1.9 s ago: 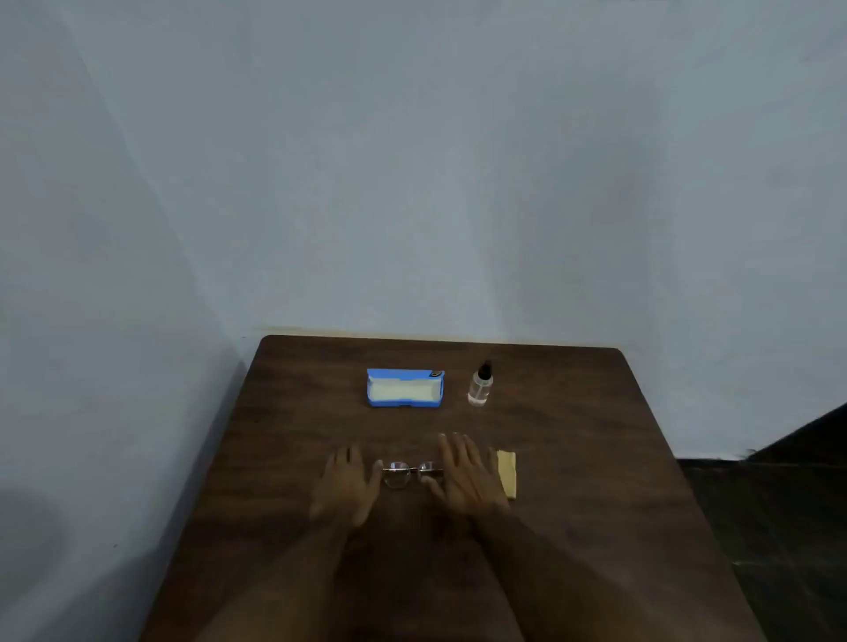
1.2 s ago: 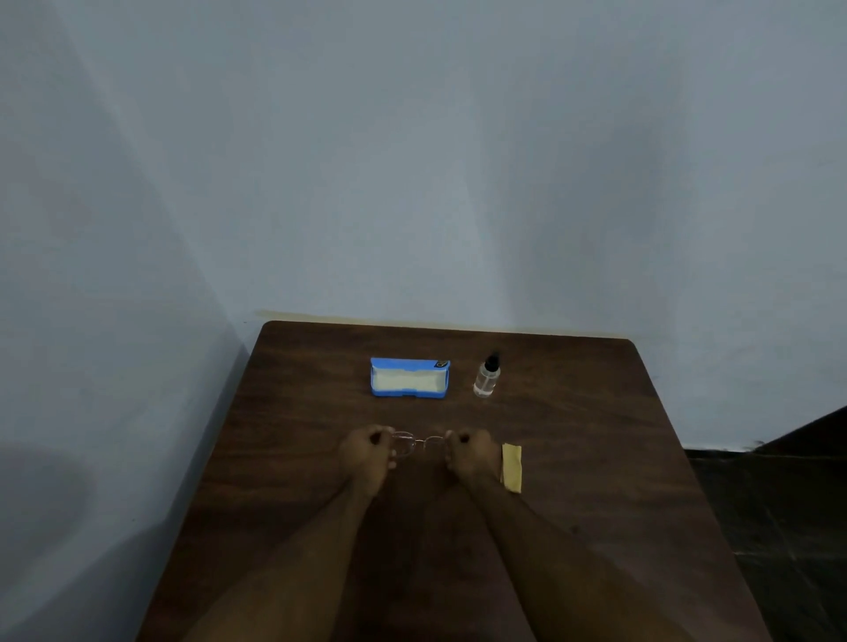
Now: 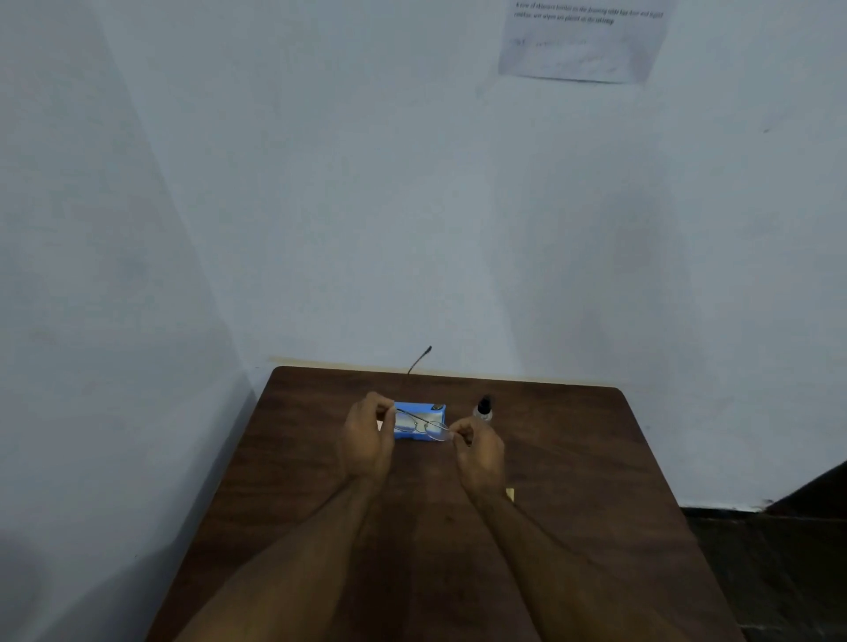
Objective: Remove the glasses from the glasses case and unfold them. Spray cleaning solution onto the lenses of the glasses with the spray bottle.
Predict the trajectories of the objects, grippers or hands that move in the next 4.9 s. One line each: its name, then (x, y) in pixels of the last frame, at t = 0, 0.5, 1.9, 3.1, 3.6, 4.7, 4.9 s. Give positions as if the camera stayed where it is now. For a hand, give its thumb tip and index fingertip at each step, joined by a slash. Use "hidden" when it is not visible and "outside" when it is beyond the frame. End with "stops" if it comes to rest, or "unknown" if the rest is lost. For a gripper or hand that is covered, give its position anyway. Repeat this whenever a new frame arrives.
thin metal-framed glasses: (423, 426) (426, 422) (448, 404) (434, 389) (423, 386) (421, 394) (422, 394)
small clear spray bottle with black top: (483, 413) (483, 413) (483, 413) (481, 417) (486, 407) (437, 428) (437, 438)
left hand: (392, 408)/(391, 409) (399, 408)/(396, 408) (405, 401)/(410, 391) (392, 391)/(394, 386) (379, 391)/(384, 382) (374, 398)/(376, 390) (376, 398)/(378, 390)
right hand: (455, 438)/(452, 435) (447, 424)/(448, 425) (484, 385)/(483, 395) (469, 421)/(479, 407) (479, 403)/(487, 389) (430, 447)/(422, 385) (428, 458)/(422, 394)

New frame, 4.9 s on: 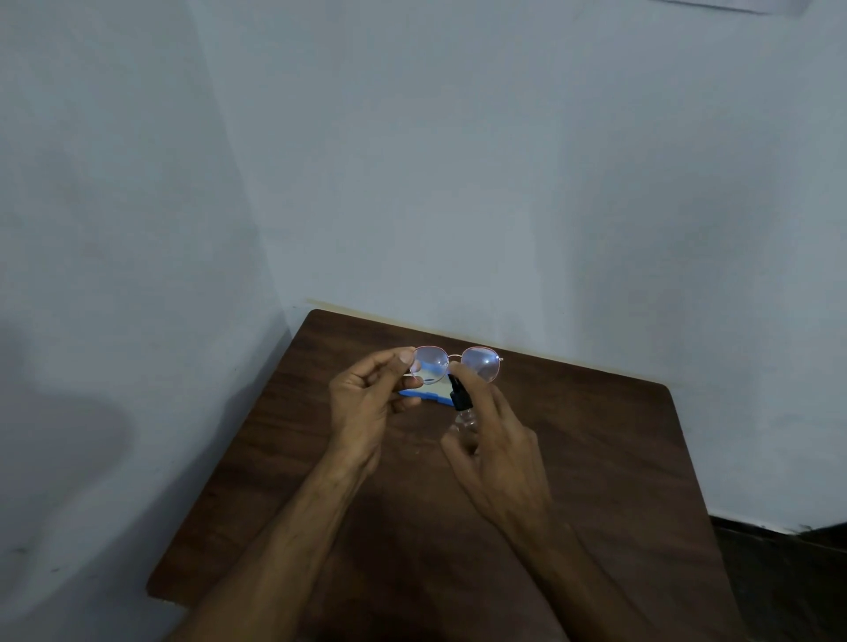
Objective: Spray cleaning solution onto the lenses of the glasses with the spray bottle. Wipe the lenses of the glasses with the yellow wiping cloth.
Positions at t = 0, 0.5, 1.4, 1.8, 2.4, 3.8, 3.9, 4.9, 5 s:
thin metal-framed glasses: (455, 363) (468, 374) (465, 367) (465, 367) (491, 388) (493, 404) (491, 407) (457, 384) (459, 382)
small clear spray bottle with black top: (464, 412) (466, 418) (530, 418) (536, 418) (603, 488) (579, 485) stops
yellow wiping cloth: (518, 490) (518, 490) (518, 490) (518, 490) (518, 490) (518, 490) (518, 490) (500, 442) (502, 435)
left hand: (406, 359)/(409, 351) (421, 369)/(423, 362) (418, 361)/(421, 354) (418, 361)/(420, 354) (445, 379)/(452, 374) (450, 390)/(456, 386) (447, 392)/(454, 389) (412, 375)/(419, 370) (415, 372)/(421, 367)
right hand: (452, 431)/(455, 363) (449, 434)/(454, 368) (503, 431)/(518, 369) (503, 428)/(536, 365) (571, 488)/(587, 471) (554, 547)/(588, 543) (545, 550)/(558, 549) (506, 451)/(504, 448) (502, 445)/(503, 436)

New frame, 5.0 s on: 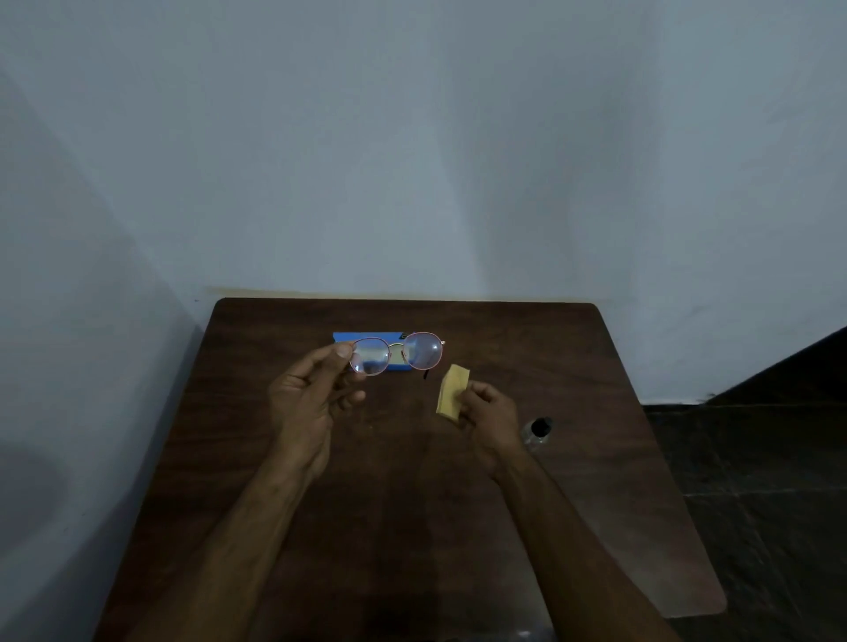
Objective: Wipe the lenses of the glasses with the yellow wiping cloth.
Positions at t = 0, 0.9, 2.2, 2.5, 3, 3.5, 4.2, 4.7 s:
thin metal-framed glasses: (396, 352) (427, 335) (433, 314) (452, 303) (418, 318) (434, 271) (415, 288) (439, 260)
yellow wiping cloth: (453, 392) (453, 345) (447, 314) (433, 337) (419, 291) (410, 294) (425, 273) (393, 295)
left hand: (345, 353)/(350, 345) (374, 339)/(378, 332) (406, 320)/(414, 314) (391, 319)/(396, 310) (387, 309)/(394, 299) (374, 295)/(378, 287) (377, 294)/(377, 281) (370, 290)/(374, 277)
right hand: (454, 401)/(453, 393) (463, 342)/(452, 323) (462, 317)/(453, 303) (444, 343)/(442, 333) (435, 305)/(432, 301) (435, 310)/(426, 302) (440, 290)/(432, 281) (413, 317)/(403, 302)

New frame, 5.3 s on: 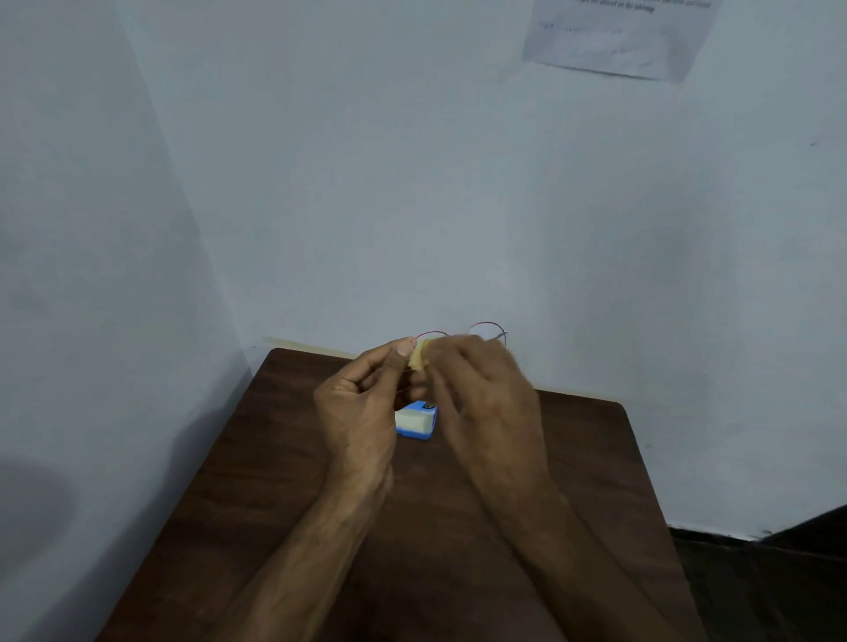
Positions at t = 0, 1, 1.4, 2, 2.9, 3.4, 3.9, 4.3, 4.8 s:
thin metal-framed glasses: (461, 339) (457, 339) (449, 343) (435, 346) (412, 338) (418, 340) (394, 345) (407, 343) (412, 350)
yellow wiping cloth: (421, 353) (402, 351) (421, 362) (493, 334) (470, 333) (458, 333) (415, 335) (423, 358) (453, 340)
left hand: (399, 352)/(404, 344) (393, 355)/(398, 345) (388, 355)/(396, 348) (372, 344)/(379, 337) (400, 336)/(384, 328) (410, 337)/(396, 333) (408, 341)/(401, 336) (403, 346)/(396, 340) (406, 349)/(396, 345)
right hand: (444, 372)/(436, 362) (425, 385)/(421, 368) (440, 378)/(435, 369) (495, 323)/(503, 323) (473, 328)/(484, 325) (462, 334)/(467, 318) (438, 346)/(433, 326) (434, 361)/(433, 345) (464, 340)/(462, 326)

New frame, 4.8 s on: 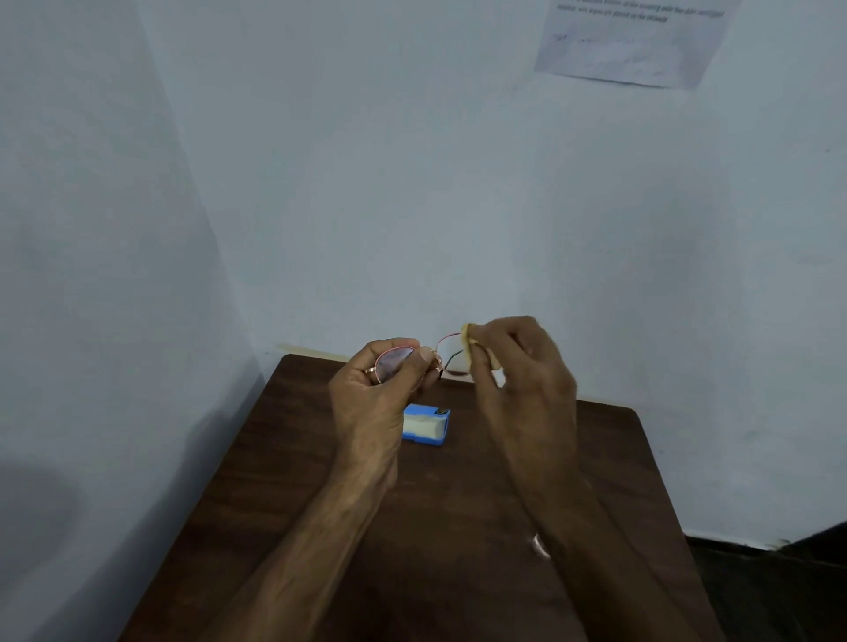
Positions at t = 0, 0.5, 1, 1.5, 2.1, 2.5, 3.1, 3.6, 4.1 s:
thin metal-framed glasses: (430, 357) (427, 351) (430, 353) (426, 349) (429, 353) (430, 362) (438, 369) (446, 358) (448, 343)
yellow wiping cloth: (471, 347) (447, 365) (462, 328) (445, 353) (441, 363) (460, 360) (461, 369) (474, 356) (411, 366)
left hand: (424, 356)/(415, 352) (422, 351)/(414, 345) (424, 354)/(417, 348) (423, 349)/(413, 342) (425, 354)/(419, 351) (426, 359)/(420, 354) (429, 365)/(422, 353) (394, 370)/(399, 347) (394, 362)/(402, 346)
right hand: (482, 347)/(480, 334) (463, 381)/(460, 361) (476, 328)/(476, 335) (466, 361)/(460, 358) (460, 372)/(457, 365) (474, 365)/(468, 357) (462, 365)/(474, 361) (476, 350)/(483, 345) (418, 375)/(418, 364)

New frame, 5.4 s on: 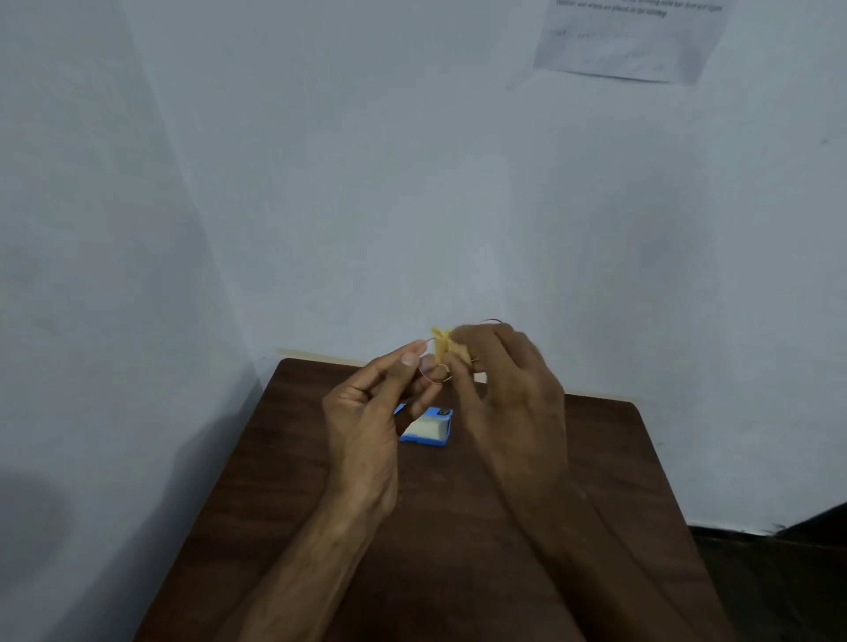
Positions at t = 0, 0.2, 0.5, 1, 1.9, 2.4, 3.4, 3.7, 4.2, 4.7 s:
thin metal-framed glasses: (446, 357) (459, 345) (457, 345) (436, 372) (470, 362) (471, 357) (476, 360) (462, 361) (465, 369) (473, 364)
yellow wiping cloth: (446, 345) (429, 363) (424, 367) (437, 363) (483, 348) (497, 355) (510, 332) (466, 374) (476, 361) (453, 385)
left hand: (411, 359)/(418, 347) (405, 361)/(414, 348) (404, 365)/(414, 351) (411, 372)/(417, 358) (416, 373)/(423, 358) (416, 374)/(422, 358) (429, 378)/(431, 355) (426, 376)/(425, 354) (430, 382)/(432, 362) (425, 387)/(433, 371)
right hand: (464, 361)/(465, 337) (442, 389)/(437, 366) (443, 392)/(435, 380) (451, 394)/(445, 349) (499, 358)/(491, 351) (515, 366)/(511, 365) (512, 331)/(509, 333) (468, 367)/(463, 364) (481, 353)/(474, 348) (459, 375)/(452, 376)

